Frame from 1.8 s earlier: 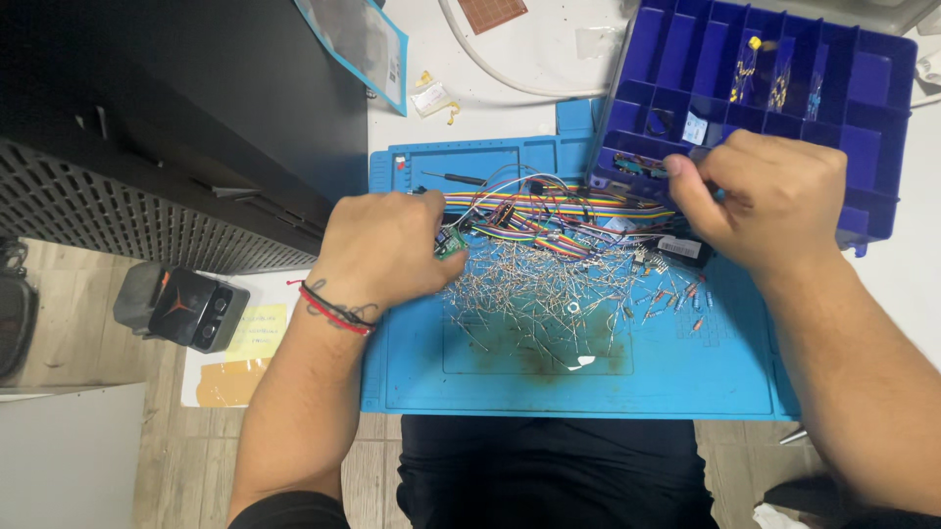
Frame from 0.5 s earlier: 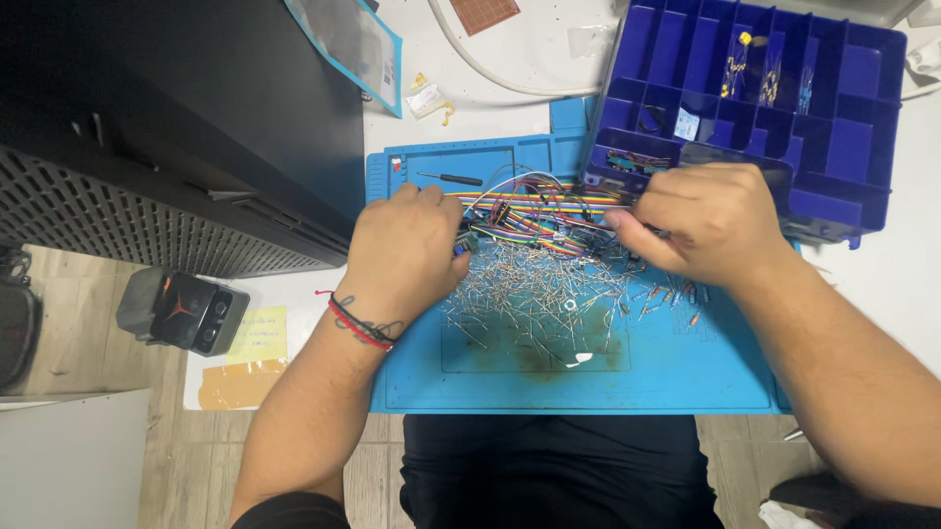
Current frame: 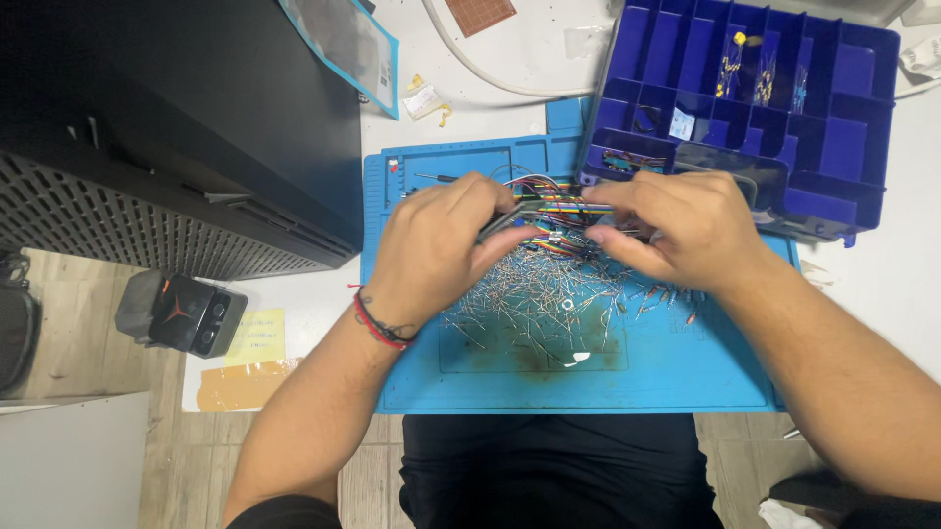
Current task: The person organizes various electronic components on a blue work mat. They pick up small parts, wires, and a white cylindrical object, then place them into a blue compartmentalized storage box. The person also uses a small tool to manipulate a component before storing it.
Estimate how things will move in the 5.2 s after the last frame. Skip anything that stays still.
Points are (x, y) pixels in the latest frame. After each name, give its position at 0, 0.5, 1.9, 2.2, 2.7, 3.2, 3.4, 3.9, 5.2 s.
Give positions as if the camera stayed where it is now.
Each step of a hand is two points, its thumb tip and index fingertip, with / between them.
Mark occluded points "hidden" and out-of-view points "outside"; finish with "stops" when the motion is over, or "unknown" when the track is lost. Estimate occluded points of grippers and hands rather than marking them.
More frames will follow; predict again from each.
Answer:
green circuit board module: (504, 222) (552, 236) (534, 277) (534, 285) (531, 299) (533, 282) (537, 282) (533, 292) (637, 41)
left hand: (538, 238)/(500, 210) (555, 256)/(523, 213) (432, 179)/(463, 117) (410, 336)/(459, 126) (417, 332)/(473, 126) (424, 321)/(486, 125) (422, 318)/(483, 125) (421, 315)/(485, 128) (459, 200)/(474, 139)
right hand: (589, 231)/(590, 197) (559, 271)/(570, 217) (534, 294)/(525, 252) (537, 296)/(520, 260) (539, 310)/(520, 277) (536, 300)/(521, 261) (542, 298)/(527, 262) (538, 312)/(515, 273) (666, 28)/(638, 15)

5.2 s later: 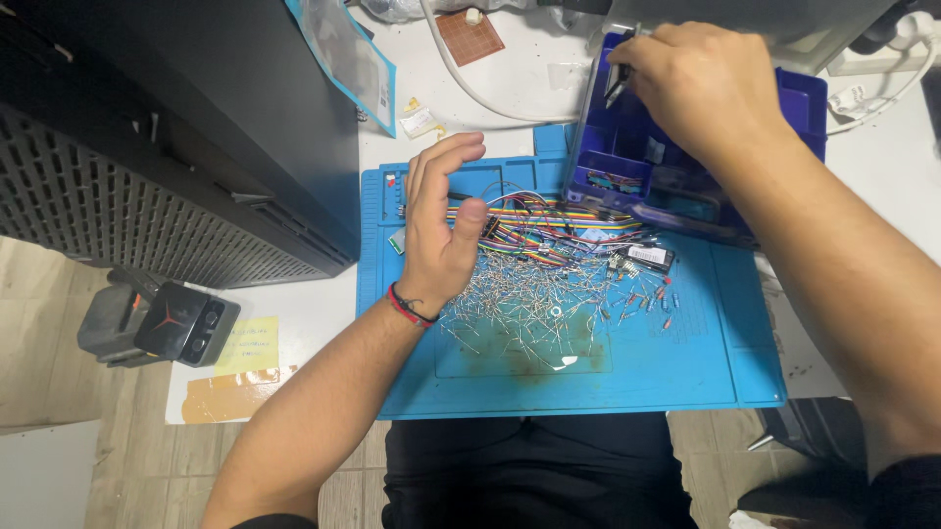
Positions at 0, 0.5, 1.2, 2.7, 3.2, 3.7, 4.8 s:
white dome sensor module: (398, 240) hidden hidden (558, 246) (565, 240) stops
left hand: (474, 204)/(482, 153) (468, 181)/(464, 145) (429, 168)/(423, 132) (559, 257)/(557, 216) (569, 255)/(570, 229) (561, 253)/(568, 236) (571, 256)/(574, 221)
right hand: (643, 66)/(618, 55) (617, 76)/(603, 76) (635, 94)/(615, 75) (573, 249)/(569, 229) (576, 244)/(582, 234) (574, 251)/(575, 234) (580, 240)/(580, 232)

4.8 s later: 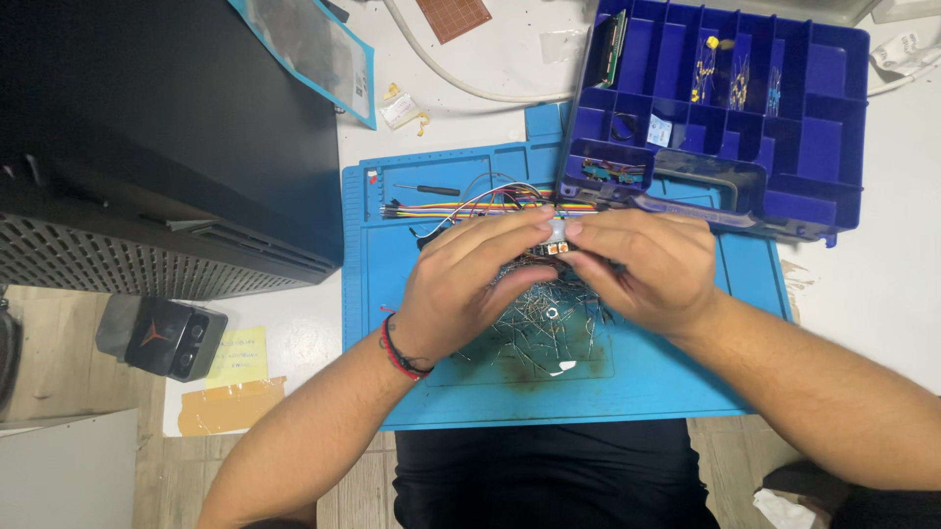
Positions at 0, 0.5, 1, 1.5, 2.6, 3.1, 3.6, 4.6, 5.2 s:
white dome sensor module: (554, 237) (552, 245) (550, 250) (551, 249) (548, 248) (554, 258) (548, 259) (555, 260) (556, 263)
left hand: (555, 265)/(553, 228) (543, 263)/(546, 251) (544, 263)/(550, 246) (544, 260)/(553, 242) (545, 259)/(551, 242) (544, 271)/(537, 254) (543, 271)/(538, 268) (552, 267)/(534, 273) (552, 267)/(538, 277)
right hand: (566, 245)/(565, 236) (563, 255)/(563, 261) (562, 257)/(556, 259) (561, 258)/(557, 257) (557, 260)/(558, 258) (552, 278)/(561, 257) (559, 275)/(561, 257) (553, 276)/(557, 243) (553, 280)/(557, 248)

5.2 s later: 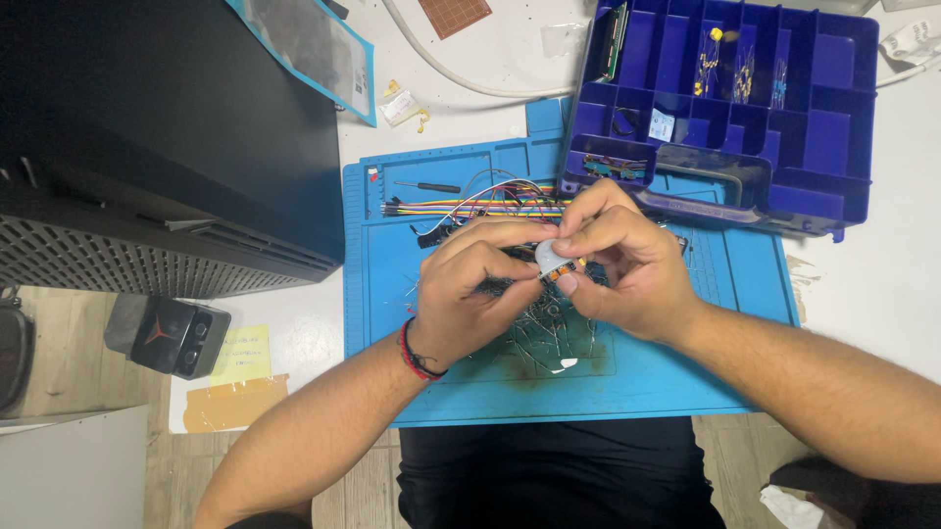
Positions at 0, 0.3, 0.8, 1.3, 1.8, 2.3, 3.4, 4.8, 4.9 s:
white dome sensor module: (556, 260) (555, 261) (555, 262) (555, 262) (556, 259) (554, 261) (606, 147) (593, 112) (593, 112)
left hand: (552, 264)/(537, 275) (549, 266)/(538, 277) (551, 270)/(542, 276) (551, 270)/(545, 275) (549, 265)/(541, 274) (550, 267)/(542, 276) (530, 236)/(520, 212) (492, 254)/(460, 253) (504, 267)/(486, 254)
right hand: (554, 278)/(558, 245) (554, 279)/(558, 247) (554, 279)/(558, 250) (553, 278)/(560, 251) (552, 277)/(559, 247) (552, 280)/(561, 251) (617, 134)/(610, 137) (569, 262)/(560, 248) (574, 269)/(568, 241)

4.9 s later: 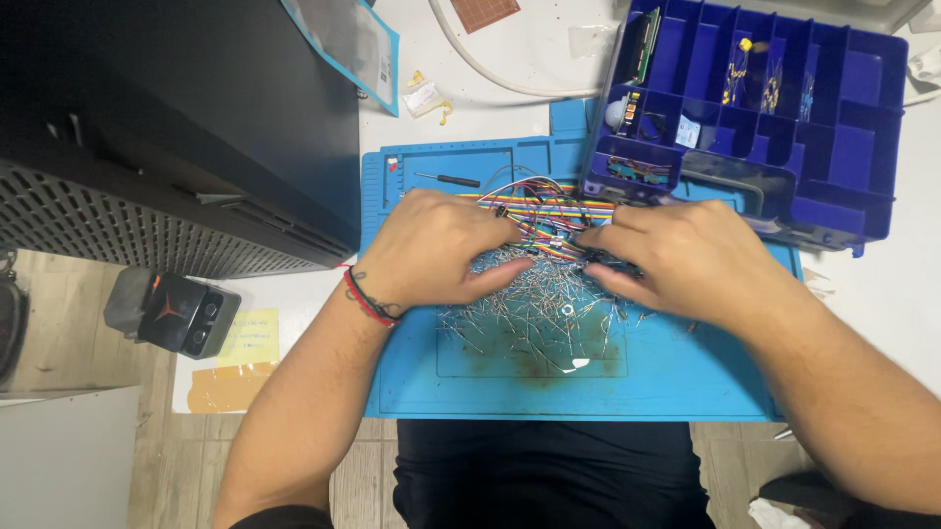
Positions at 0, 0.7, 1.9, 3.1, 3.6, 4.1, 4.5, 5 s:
blue jumper wire: hidden (590, 213) (508, 230) (539, 201) (554, 220) (570, 239) (569, 237) (572, 245)
left hand: (526, 262)/(506, 248) (558, 244)/(552, 242) (516, 243)/(528, 235) (534, 216)/(539, 195) (561, 245)/(579, 238) (558, 241)/(570, 237) stops
right hand: (593, 269)/(588, 240) (630, 210)/(637, 211) (563, 251)/(580, 256) (562, 251)/(565, 255) (574, 236)/(567, 234) (577, 243)/(575, 243) (583, 222)/(569, 221) (560, 275)/(573, 231)

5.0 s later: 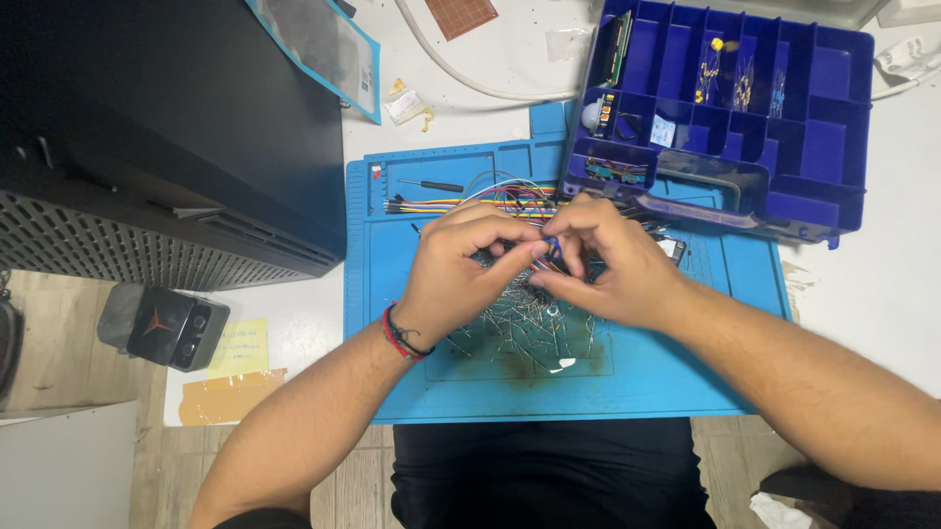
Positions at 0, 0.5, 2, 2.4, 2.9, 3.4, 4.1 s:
blue jumper wire: (551, 247) (545, 229) (628, 131) stops
short rainbow ribbon cable: (544, 267) (544, 267) (544, 267) (544, 267) (544, 267) (541, 256) (545, 216)
left hand: (538, 243)/(541, 237) (532, 232)/(537, 226) (527, 232)/(522, 220) (491, 220)/(476, 217) (519, 262)/(521, 239) (508, 245)/(500, 237) (519, 238)/(539, 199)
right hand: (542, 276)/(553, 233) (563, 230)/(564, 229) (654, 145)/(637, 119) (651, 148)/(636, 116) (558, 271)/(560, 261) (556, 282)/(571, 252) (587, 226)/(580, 222)

